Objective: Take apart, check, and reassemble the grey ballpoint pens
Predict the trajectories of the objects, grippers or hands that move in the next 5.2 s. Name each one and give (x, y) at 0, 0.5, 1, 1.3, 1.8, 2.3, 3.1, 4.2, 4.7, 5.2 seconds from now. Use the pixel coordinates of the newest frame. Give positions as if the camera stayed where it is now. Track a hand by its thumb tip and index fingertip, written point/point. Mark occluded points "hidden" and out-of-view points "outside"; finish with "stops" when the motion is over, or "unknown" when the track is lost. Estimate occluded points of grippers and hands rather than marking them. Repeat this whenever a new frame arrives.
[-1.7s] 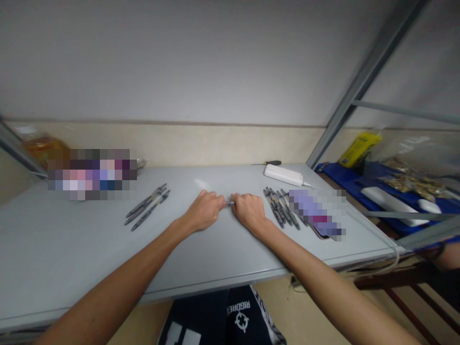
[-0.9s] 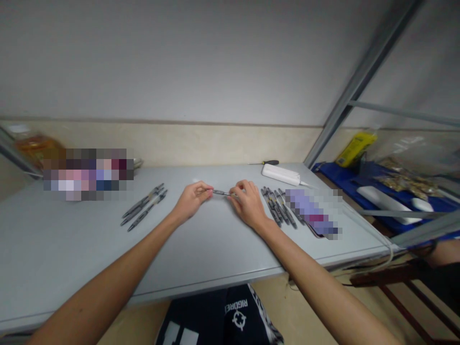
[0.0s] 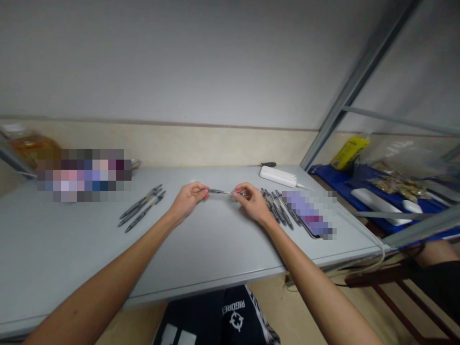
left hand: (211, 191)/(207, 191) (210, 189)/(207, 190) (208, 184)/(204, 196) (205, 182)/(201, 193) (203, 182)/(200, 193) (203, 182)/(200, 193) (203, 182)/(200, 192) (210, 188)/(206, 196) stops
right hand: (234, 193)/(235, 194) (237, 189)/(235, 194) (239, 190)/(239, 186) (244, 187)/(244, 184) (248, 185)/(249, 183) (247, 185)/(247, 183) (248, 184)/(249, 182) (238, 191)/(237, 190) (238, 188)/(237, 192) (239, 188)/(236, 194)

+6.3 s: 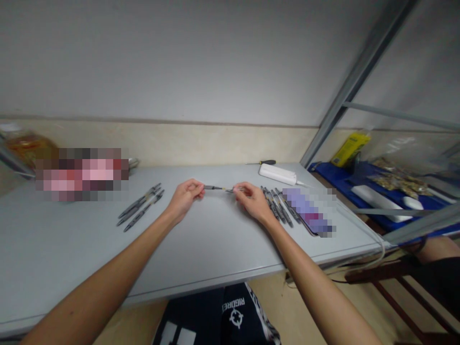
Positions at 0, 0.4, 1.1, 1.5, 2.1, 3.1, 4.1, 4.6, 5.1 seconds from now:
grey ballpoint pen: (224, 189) (224, 193) (225, 193) (227, 194) (253, 184) (252, 186) (252, 190) (240, 206) (261, 204)
left hand: (206, 187)/(203, 188) (208, 189)/(204, 190) (210, 191)/(206, 191) (208, 190)/(207, 191) (220, 204)/(222, 198) (213, 200)/(214, 205) (213, 200)/(213, 205) (204, 195)/(206, 194) (185, 185)/(186, 182)
right hand: (234, 190)/(234, 192) (234, 191)/(234, 202) (234, 192)/(234, 201) (236, 191)/(237, 201) (272, 156)/(261, 163) (258, 157)/(257, 167) (257, 160)/(257, 167) (233, 190)/(227, 189) (251, 190)/(255, 189)

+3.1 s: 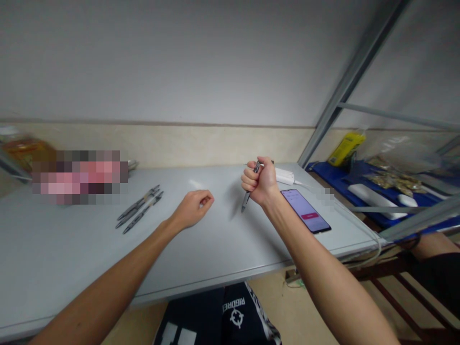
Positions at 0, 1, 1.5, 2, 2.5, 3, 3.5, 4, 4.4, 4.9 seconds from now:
grey ballpoint pen: (251, 186) (251, 190) (240, 206) (260, 203) stops
grey ballpoint pen: (143, 213) (143, 213) (143, 213) (143, 213) (142, 214) (139, 215) (185, 206) (214, 197) (215, 192) (224, 201)
left hand: (213, 201)/(213, 206) (212, 200)/(212, 206) (203, 196)/(205, 195) (185, 186)/(185, 183) (173, 192)/(174, 188) (167, 192)/(172, 191) (201, 198)/(205, 194) (216, 199)/(215, 197) (212, 195)/(214, 194) (222, 204)/(219, 202)
right hand: (256, 157)/(256, 168) (255, 160)/(255, 167) (232, 191)/(226, 190) (250, 191)/(253, 189) (254, 192)/(256, 189) (248, 194)/(250, 188) (224, 205)/(220, 196) (224, 198)/(223, 198) (225, 200)/(225, 189) (227, 204)/(232, 209)

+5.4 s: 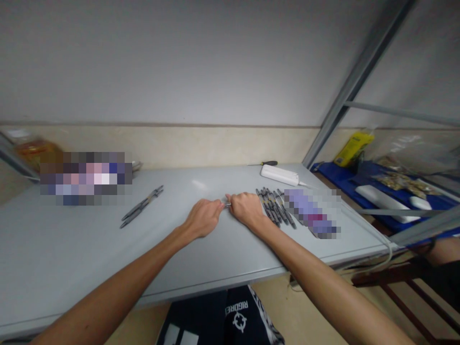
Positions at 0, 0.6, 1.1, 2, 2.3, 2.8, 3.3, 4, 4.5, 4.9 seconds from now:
grey ballpoint pen: (226, 202) (227, 201) (225, 198) (224, 196) (224, 195) (224, 193) (223, 191) (224, 186) stops
left hand: (223, 204)/(217, 214) (220, 200)/(218, 207) (211, 190)/(204, 204) (207, 189)/(202, 202) (207, 189)/(202, 201) (206, 188)/(201, 201) (205, 186)/(198, 201) (200, 184)/(194, 198) stops
right hand: (228, 197)/(235, 204) (232, 194)/(237, 201) (225, 199)/(228, 199) (233, 196)/(234, 199) (234, 193)/(235, 203) (235, 193)/(235, 192) (238, 193)/(237, 190) (249, 186)/(249, 179) stops

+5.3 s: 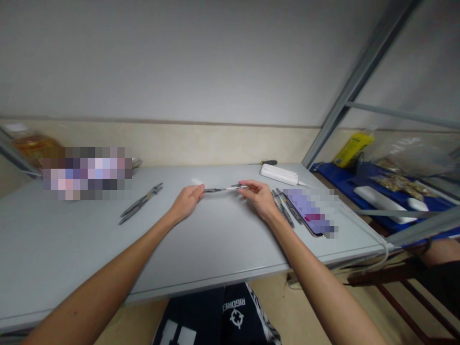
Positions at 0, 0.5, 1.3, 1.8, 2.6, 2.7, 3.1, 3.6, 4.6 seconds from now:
left hand: (206, 185)/(197, 199) (207, 188)/(203, 200) (205, 188)/(204, 196) (205, 188)/(204, 196) (206, 188)/(203, 199) (207, 190)/(206, 198) (206, 189)/(205, 198) (206, 190)/(206, 197) (219, 198)/(217, 206)
right hand: (238, 190)/(238, 184) (237, 187)/(238, 200) (238, 188)/(237, 189) (235, 191)/(234, 190) (235, 191)/(234, 197) (235, 190)/(237, 203) (231, 196)/(231, 190) (232, 196)/(230, 199) (238, 186)/(243, 198)

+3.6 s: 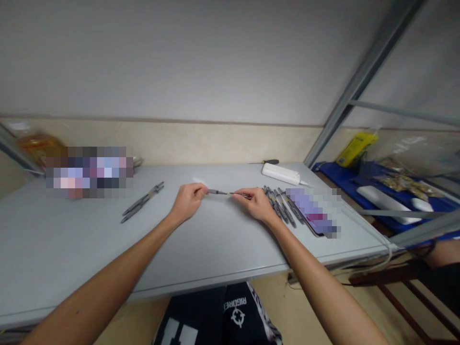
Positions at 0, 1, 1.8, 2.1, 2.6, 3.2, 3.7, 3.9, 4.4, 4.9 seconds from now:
grey ballpoint pen: (226, 194) (233, 192) (232, 187) (238, 193) (247, 192) (245, 192) (245, 192) (245, 193) (247, 193) (245, 200)
left hand: (207, 189)/(207, 196) (220, 198)/(219, 205) (222, 197)/(223, 199) (230, 207)/(231, 202) (214, 191)/(215, 193) (212, 192)/(212, 196) (212, 192)/(213, 196) (212, 193)/(213, 197) (210, 192)/(211, 195) (205, 192)/(208, 192)
right hand: (233, 196)/(231, 199) (240, 185)/(244, 197) (244, 178)/(241, 186) (250, 171)/(247, 173) (252, 162)/(255, 174) (248, 162)/(251, 173) (248, 163)/(251, 175) (247, 165)/(251, 175) (247, 162)/(247, 175) (238, 189)/(239, 193)

